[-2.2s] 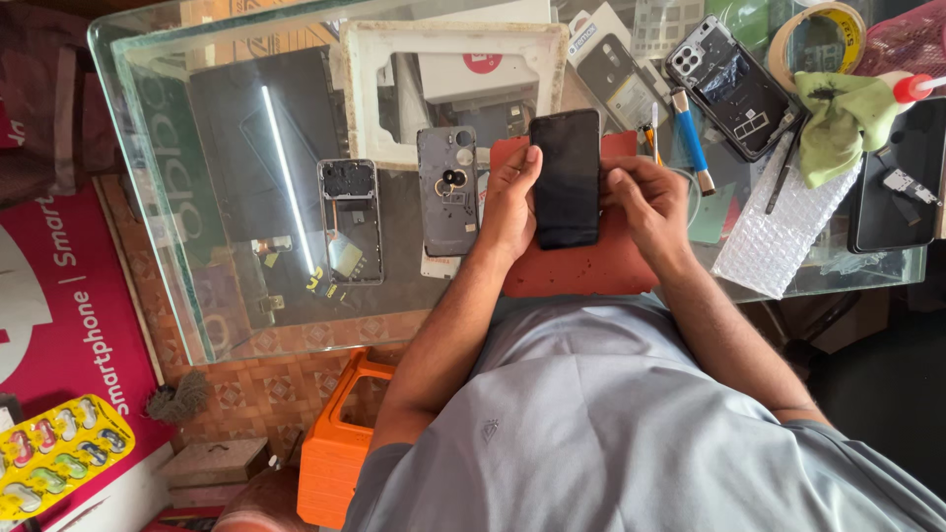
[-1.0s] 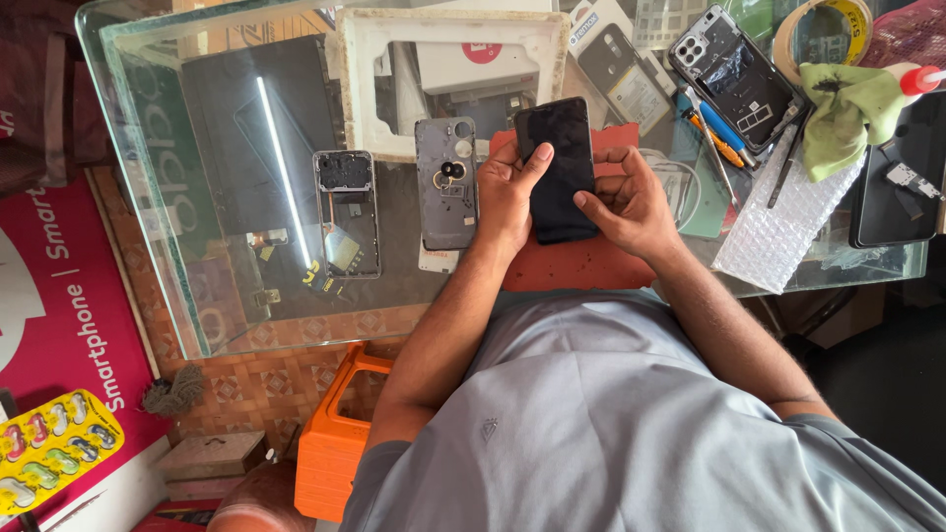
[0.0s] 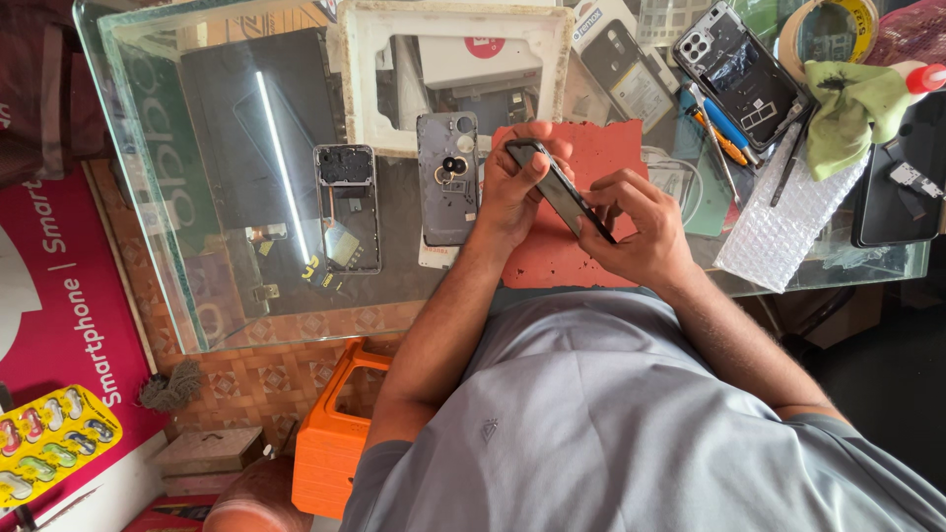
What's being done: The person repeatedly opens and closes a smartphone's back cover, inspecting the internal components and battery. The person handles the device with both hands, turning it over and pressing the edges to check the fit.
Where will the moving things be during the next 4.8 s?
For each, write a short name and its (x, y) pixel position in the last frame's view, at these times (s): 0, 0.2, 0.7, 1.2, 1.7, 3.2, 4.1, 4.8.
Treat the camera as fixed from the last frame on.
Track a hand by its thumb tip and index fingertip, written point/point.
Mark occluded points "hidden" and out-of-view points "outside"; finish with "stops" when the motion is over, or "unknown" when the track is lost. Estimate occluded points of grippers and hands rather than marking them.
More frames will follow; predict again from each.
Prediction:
left hand: (540, 157)/(545, 130) (542, 155)/(533, 152) (548, 153)/(539, 150) stops
right hand: (585, 222)/(592, 202) (594, 194)/(592, 197) stops

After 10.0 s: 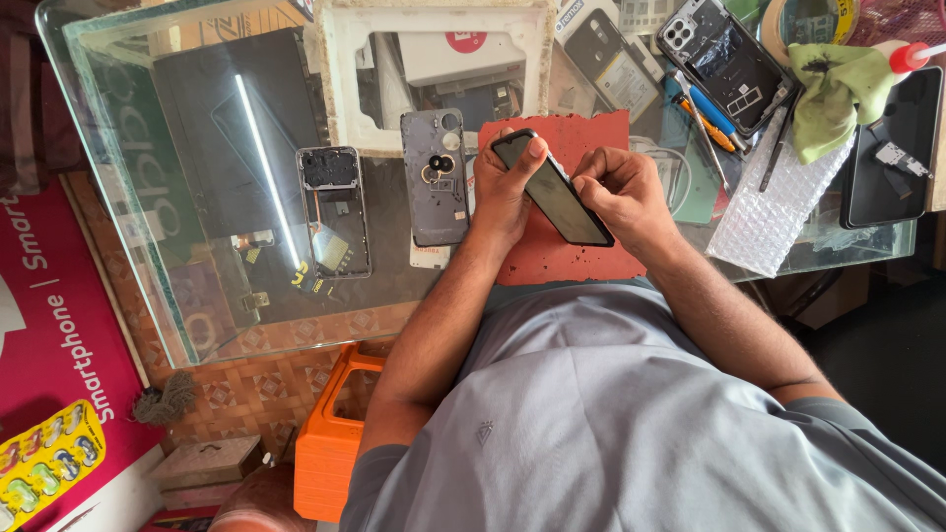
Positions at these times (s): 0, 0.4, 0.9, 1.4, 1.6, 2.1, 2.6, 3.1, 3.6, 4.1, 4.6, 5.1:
black smartphone with exposed battery: (553, 188) (552, 188) (562, 171) (595, 136) (598, 142) (610, 173) (612, 186) (567, 146) (570, 165) (578, 166) (574, 173) (571, 173)
left hand: (540, 144)/(528, 147) (538, 143)/(529, 146) (488, 129)/(518, 122) (562, 158)/(568, 134) (562, 162)/(566, 138) (550, 181)/(583, 160) (559, 177)/(581, 154) (560, 189)/(550, 106) (581, 190)/(589, 159) (583, 194)/(592, 162) (576, 209)/(587, 148) (572, 206)/(581, 150)
right hand: (581, 183)/(585, 194) (580, 183)/(584, 194) (591, 171)/(583, 166) (603, 158)/(615, 138) (606, 157)/(617, 142) (634, 180)/(617, 155) (627, 177)/(606, 159) (573, 199)/(579, 158) (601, 143)/(629, 127) (587, 159)/(605, 149) (585, 161)/(601, 156) (583, 163)/(595, 153)

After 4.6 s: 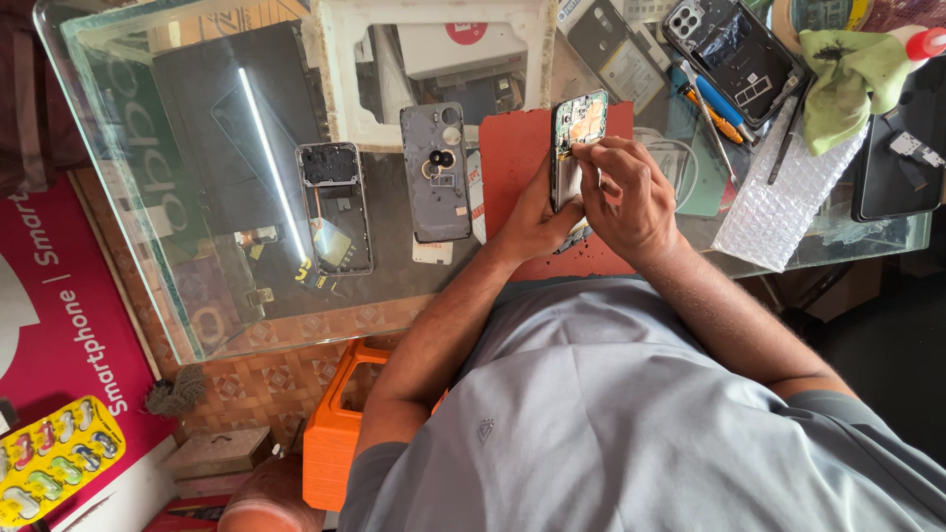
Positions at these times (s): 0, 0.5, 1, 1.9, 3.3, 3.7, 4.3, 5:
black smartphone with exposed battery: (576, 168) (573, 169) (574, 167) (582, 174) (578, 171) (578, 174) (547, 147) (541, 148)
left hand: (579, 205)/(590, 143) (575, 202)/(583, 144) (585, 192)/(590, 149) (594, 198)/(601, 165) (566, 169)/(591, 164) (569, 164)/(590, 169) (489, 128)/(574, 110) (533, 143)/(554, 125)
right hand: (587, 156)/(602, 151) (585, 159)/(597, 148) (601, 147)/(641, 118) (608, 148)/(618, 91) (596, 141)/(590, 124) (592, 144)/(590, 129) (609, 141)/(611, 111) (588, 157)/(594, 125)

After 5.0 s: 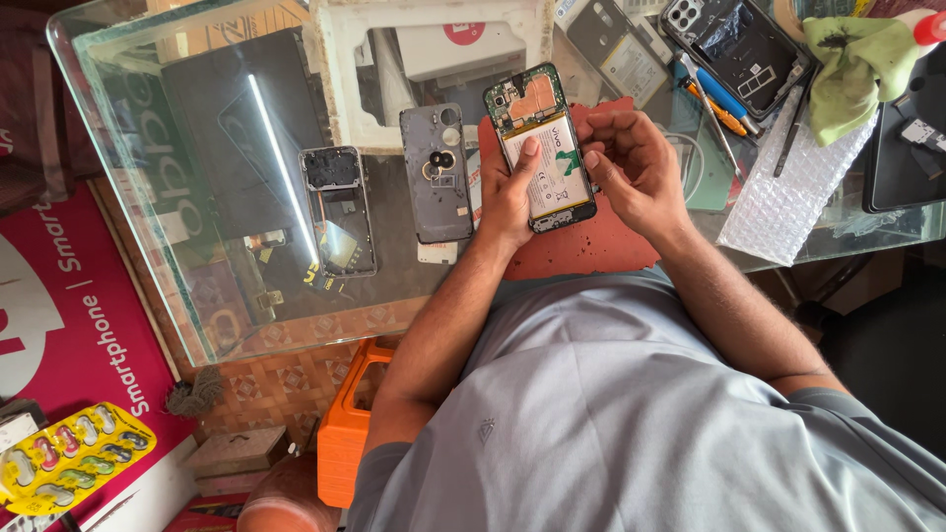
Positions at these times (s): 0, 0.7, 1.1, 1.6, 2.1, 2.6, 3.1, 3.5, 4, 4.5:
black smartphone with exposed battery: (541, 148) (543, 166) (546, 177) (547, 180) stops
left hand: (533, 142)/(554, 124) (514, 150)/(529, 121) (536, 151)/(534, 144) (541, 151)/(539, 150) (543, 154)/(542, 149) (543, 151)/(540, 146) (541, 153)/(538, 150) (542, 152)/(543, 138) (537, 154)/(536, 147) (539, 155)/(536, 149)
right hand: (588, 156)/(593, 123) (558, 206)/(560, 166) (577, 180)/(576, 187) (575, 182)/(582, 191) stops

